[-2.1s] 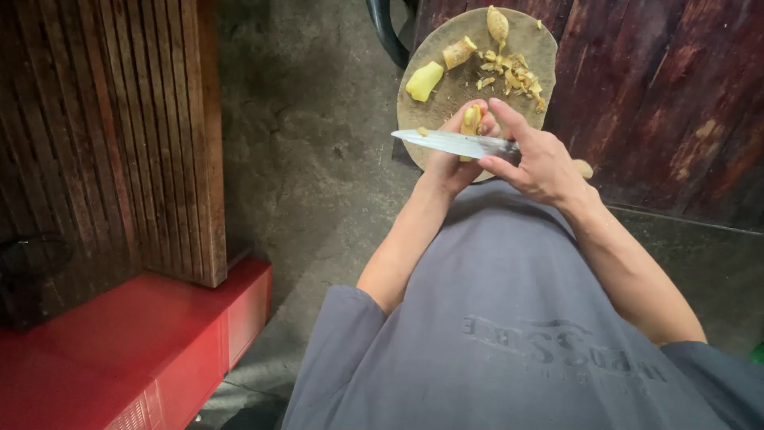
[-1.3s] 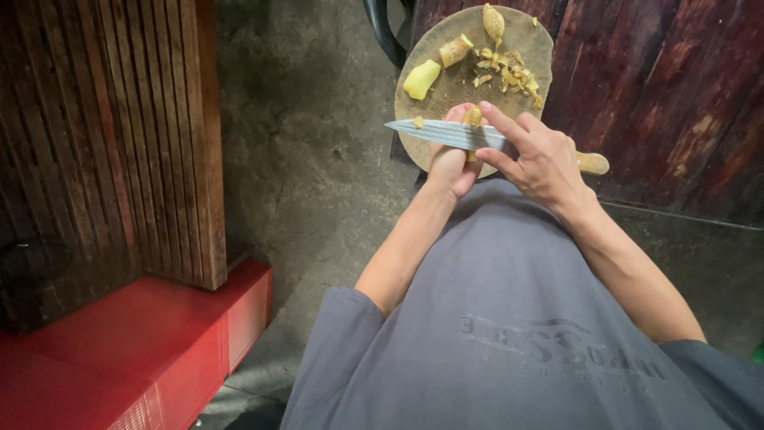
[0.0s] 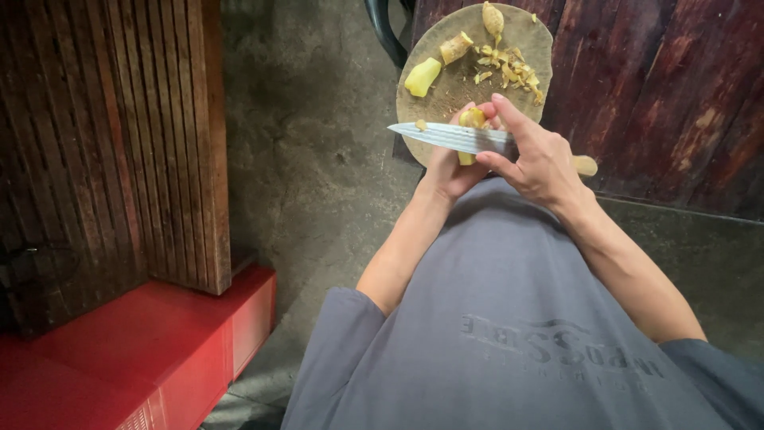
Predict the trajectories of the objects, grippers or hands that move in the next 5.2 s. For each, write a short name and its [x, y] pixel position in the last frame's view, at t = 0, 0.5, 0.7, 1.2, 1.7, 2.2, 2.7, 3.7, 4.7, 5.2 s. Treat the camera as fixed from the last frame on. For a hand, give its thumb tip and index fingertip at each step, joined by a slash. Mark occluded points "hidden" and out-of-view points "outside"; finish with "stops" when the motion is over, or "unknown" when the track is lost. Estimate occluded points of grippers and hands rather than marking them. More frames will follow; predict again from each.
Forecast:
kitchen knife with wooden handle: [487, 142] [488, 155] [488, 151] [480, 148] [473, 125] [478, 141] [473, 133] [475, 144] [479, 148] [514, 109]
partly peeled ginger piece: [469, 131] [467, 132] [469, 137] [473, 137] [483, 141] [472, 121] [478, 121] [479, 127] [479, 128] [472, 131]
left hand: [471, 105]/[496, 106] [465, 104]/[503, 100] [468, 113]/[506, 104] [472, 109]/[509, 100] [482, 91]/[514, 89] [462, 93]/[498, 77] [472, 110]/[510, 91] [471, 106]/[507, 89] [477, 106]/[509, 103] [467, 98]/[492, 97]
right hand: [478, 157]/[494, 94] [479, 171]/[488, 108] [478, 166]/[479, 111] [475, 162]/[470, 123] [470, 140]/[483, 99] [469, 157]/[477, 104] [468, 153]/[475, 105] [469, 157]/[474, 105] [476, 165]/[474, 112] [521, 133]/[544, 76]

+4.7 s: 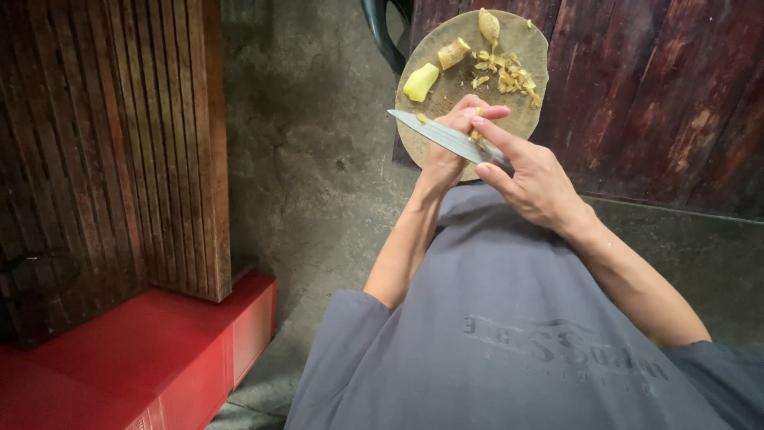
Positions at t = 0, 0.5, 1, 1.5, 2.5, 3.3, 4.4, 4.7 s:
kitchen knife with wooden handle: [477, 152] [511, 113] [486, 149] [479, 138] [482, 136] [477, 127] [470, 136] [472, 130]
partly peeled ginger piece: [477, 131] [471, 135] [464, 127] [469, 119] [470, 117] [472, 114] [450, 122] [455, 125]
left hand: [475, 110]/[506, 107] [465, 102]/[490, 101] [449, 105]/[468, 96] [450, 106]/[468, 102] [445, 100]/[467, 96] [440, 111]/[461, 99] [429, 107]/[444, 102] [432, 110]/[450, 103]
right hand: [475, 168]/[472, 116] [519, 136]/[540, 80] [480, 167]/[491, 105] [476, 155]/[481, 108] [475, 149]/[481, 97] [470, 142]/[481, 99] [471, 145]/[465, 110] [471, 144]/[471, 105]

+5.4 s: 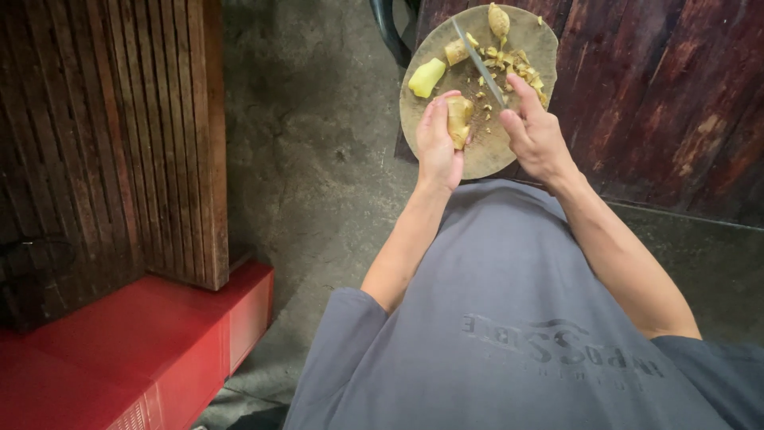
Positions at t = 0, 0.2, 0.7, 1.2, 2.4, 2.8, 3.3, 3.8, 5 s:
kitchen knife with wooden handle: [501, 102] [485, 129] [475, 115] [479, 134] [477, 126] [479, 113] [491, 119] [476, 133] [477, 149]
partly peeled ginger piece: [458, 122] [459, 120] [462, 132] [458, 117] [465, 108] [462, 111] [458, 120] [458, 116] [461, 126]
left hand: [443, 100]/[459, 94] [439, 100]/[458, 93] [448, 113]/[464, 108] [436, 105]/[458, 94] [445, 109]/[459, 102] [459, 117]/[456, 99] [439, 103]/[447, 97] [432, 113]/[441, 95] [445, 106]/[452, 104]
right hand: [503, 111]/[510, 77] [474, 142]/[478, 94] [479, 132]/[477, 99] [476, 148]/[478, 99] [477, 135]/[477, 86] [474, 127]/[474, 85] [498, 133]/[502, 79] [474, 149]/[475, 106] [474, 163]/[468, 120]

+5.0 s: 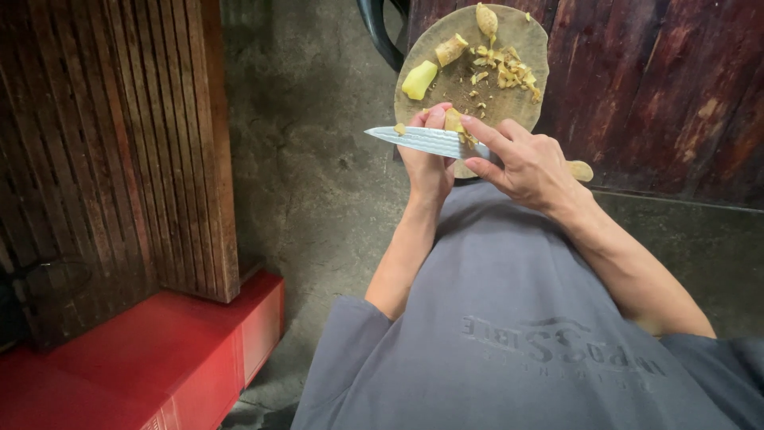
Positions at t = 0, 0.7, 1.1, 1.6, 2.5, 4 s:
kitchen knife with wooden handle: [473, 148] [476, 146] [477, 118] [477, 151] [471, 154] [480, 137]
partly peeled ginger piece: [456, 127] [463, 127] [465, 131] [457, 129] [452, 134] [443, 136]
left hand: [439, 108]/[446, 105] [450, 112]/[456, 105] [454, 117]/[461, 116] [439, 108]/[449, 110] [428, 127]/[422, 116] [432, 93]/[443, 113]
right hand: [470, 162]/[462, 120] [473, 160]/[468, 110] [478, 136]/[476, 94] [475, 165]/[468, 112] [469, 171]/[465, 126] [476, 111]/[494, 116]

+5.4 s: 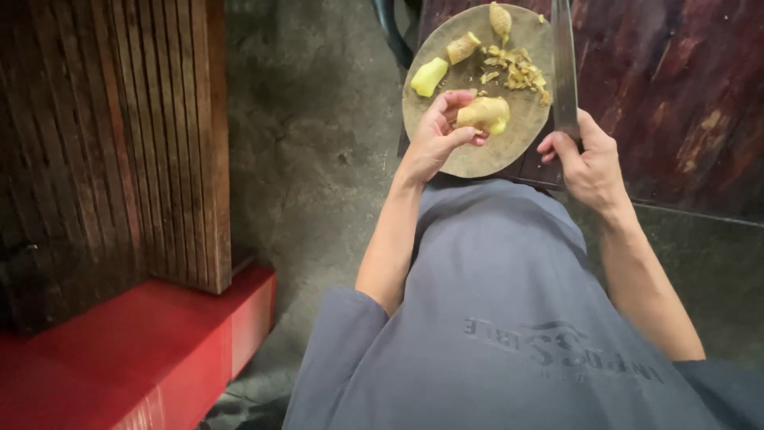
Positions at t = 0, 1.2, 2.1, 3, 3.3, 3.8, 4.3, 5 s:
kitchen knife with wooden handle: [566, 110] [473, 153] [474, 147] [485, 133] [494, 120] [491, 146] [476, 130] [485, 147]
partly peeled ginger piece: [482, 115] [466, 122] [461, 117] [465, 147] [463, 134] [462, 141] [463, 148] [458, 133]
left hand: [479, 130]/[474, 100] [458, 100]/[478, 97] [451, 97]/[471, 95] [468, 119]/[483, 122] [463, 107]/[477, 120] [472, 114]/[479, 122] [470, 120]/[482, 119] [457, 106]/[474, 113]
right hand: [557, 134]/[548, 119] [459, 165]/[478, 103] [472, 161]/[476, 112] [479, 151]/[468, 113] [500, 134]/[492, 93] [485, 155]/[471, 114] [479, 148]/[470, 113] [476, 160]/[473, 112]

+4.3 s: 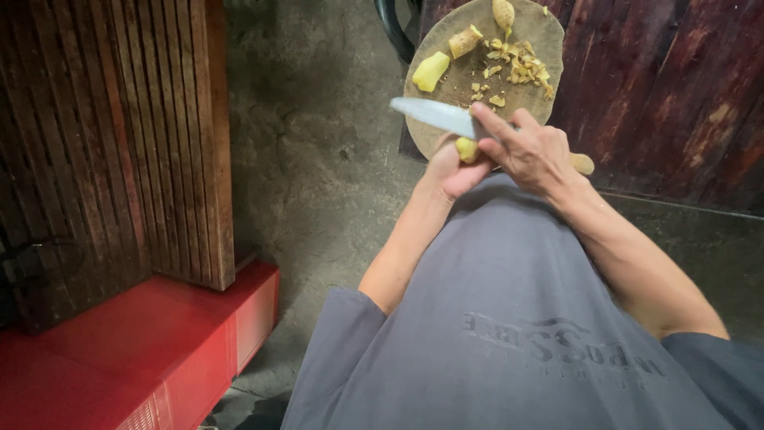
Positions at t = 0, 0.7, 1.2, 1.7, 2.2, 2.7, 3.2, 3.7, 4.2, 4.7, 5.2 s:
kitchen knife with wooden handle: [480, 127] [490, 145] [478, 136] [496, 100] [485, 144] [485, 144] [486, 132] [484, 138] [498, 95] [493, 129] [508, 112]
partly peeled ginger piece: [467, 145] [462, 130] [463, 139] [475, 123] [467, 122] [465, 123] [468, 122] [471, 121] [474, 129] [475, 117] [480, 130]
left hand: [473, 116]/[486, 115] [461, 103]/[478, 109] [459, 105]/[478, 109] [480, 146]/[470, 100] [481, 163]/[470, 103] [483, 167]/[474, 107] [489, 170]/[489, 107] [482, 167]/[488, 115] [482, 162]/[482, 105] [485, 159]/[482, 103] [488, 163]/[488, 99]
right hand: [483, 145]/[474, 110] [480, 158]/[477, 109] [475, 151]/[470, 112] [501, 112]/[503, 76] [481, 155]/[477, 110] [478, 157]/[470, 114] [474, 147]/[473, 102] [477, 149]/[473, 109] [506, 108]/[495, 78] [490, 141]/[481, 102] [502, 123]/[507, 79]

